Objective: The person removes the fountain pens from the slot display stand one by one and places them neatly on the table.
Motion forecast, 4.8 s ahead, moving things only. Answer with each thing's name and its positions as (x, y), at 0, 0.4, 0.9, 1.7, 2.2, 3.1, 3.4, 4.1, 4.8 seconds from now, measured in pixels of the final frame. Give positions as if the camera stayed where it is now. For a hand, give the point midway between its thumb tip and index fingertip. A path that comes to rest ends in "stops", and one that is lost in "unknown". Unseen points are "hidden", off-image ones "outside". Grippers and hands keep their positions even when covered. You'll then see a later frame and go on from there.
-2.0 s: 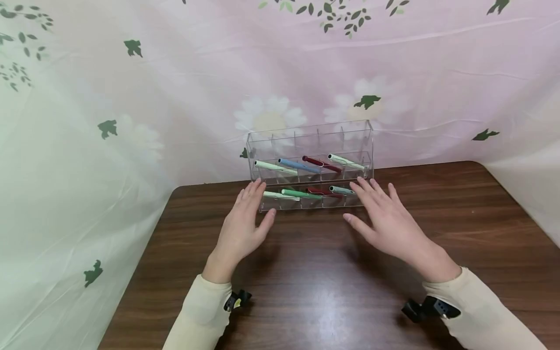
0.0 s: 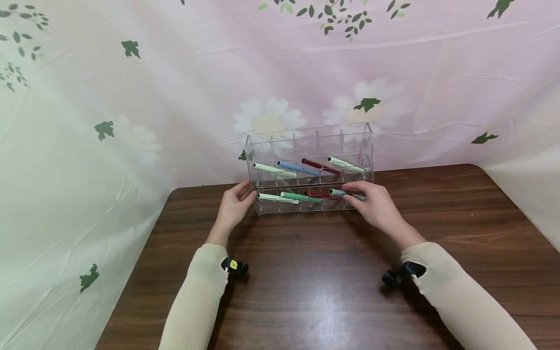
gray-teal fountain pen: (345, 193) (346, 194) (343, 193) (349, 185) (357, 182) (372, 189) (380, 196) (386, 208) (390, 218)
right hand: (350, 193) (348, 194) (347, 193) (352, 185) (360, 178) (373, 181) (381, 186) (391, 196) (390, 205)

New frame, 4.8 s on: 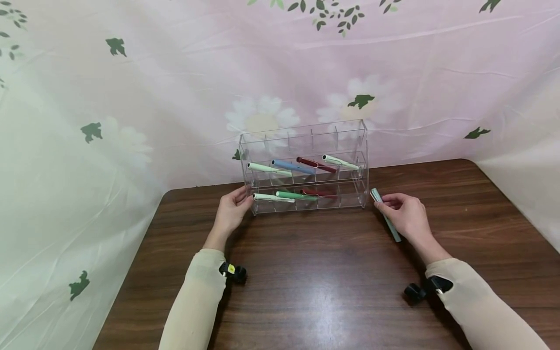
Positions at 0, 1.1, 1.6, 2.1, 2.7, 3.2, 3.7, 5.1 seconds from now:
right hand: (386, 202) (383, 207) (383, 208) (385, 203) (384, 194) (382, 189) (379, 185) (363, 168)

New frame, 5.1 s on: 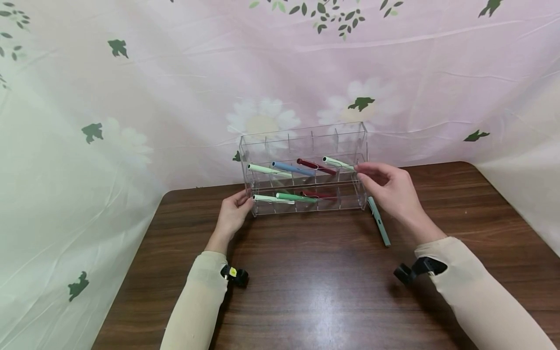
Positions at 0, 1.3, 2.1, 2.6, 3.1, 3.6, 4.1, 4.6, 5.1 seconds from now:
pale mint fountain pen: (340, 164) (340, 164) (340, 163) (339, 163) (340, 159) (344, 150) (347, 145) (355, 149) (362, 160)
right hand: (363, 170) (347, 160) (341, 161) (341, 160) (342, 154) (344, 143) (348, 136) (356, 140) (365, 149)

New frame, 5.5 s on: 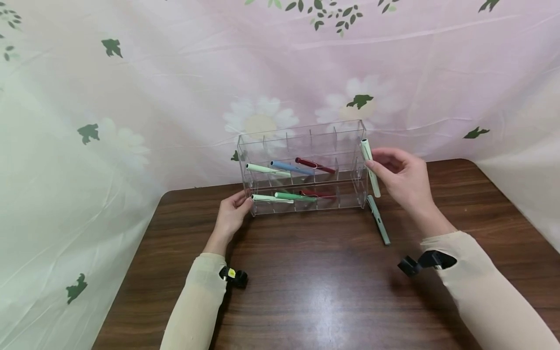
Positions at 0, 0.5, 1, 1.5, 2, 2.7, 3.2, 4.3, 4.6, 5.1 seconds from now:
pale mint fountain pen: (371, 168) (381, 180) (387, 193) (389, 204) (391, 211) (389, 216) (384, 218) stops
right hand: (375, 157) (384, 170) (391, 182) (393, 190) (394, 197) (392, 204) (391, 205) (394, 198) (393, 194) (386, 188)

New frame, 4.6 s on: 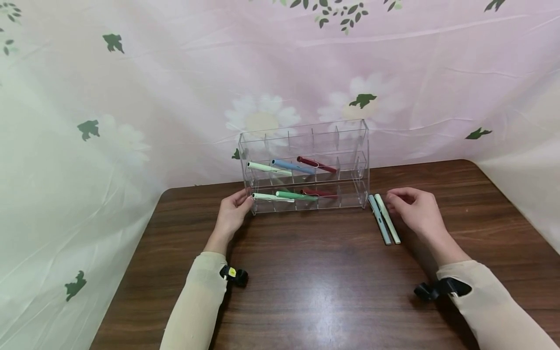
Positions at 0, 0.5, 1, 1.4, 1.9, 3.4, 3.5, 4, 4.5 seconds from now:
right hand: (395, 194) (388, 188) (377, 186) (364, 186) (346, 188) (319, 192) (319, 193) (321, 192) (323, 186)

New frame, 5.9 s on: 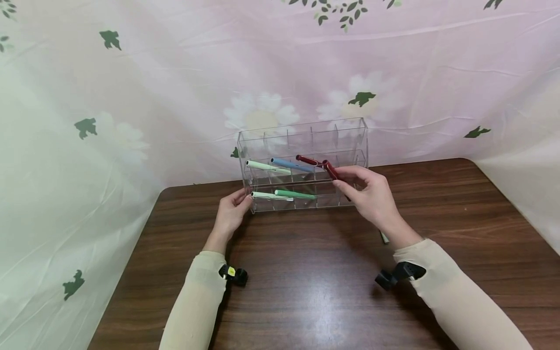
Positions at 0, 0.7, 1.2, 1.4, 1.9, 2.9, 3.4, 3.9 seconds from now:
dark red fountain pen: (337, 179) (356, 186) (365, 192) (371, 197) (383, 202) (394, 212) (393, 214) (391, 216)
right hand: (339, 177) (358, 180) (368, 187) (373, 189) (385, 192) (397, 202) stops

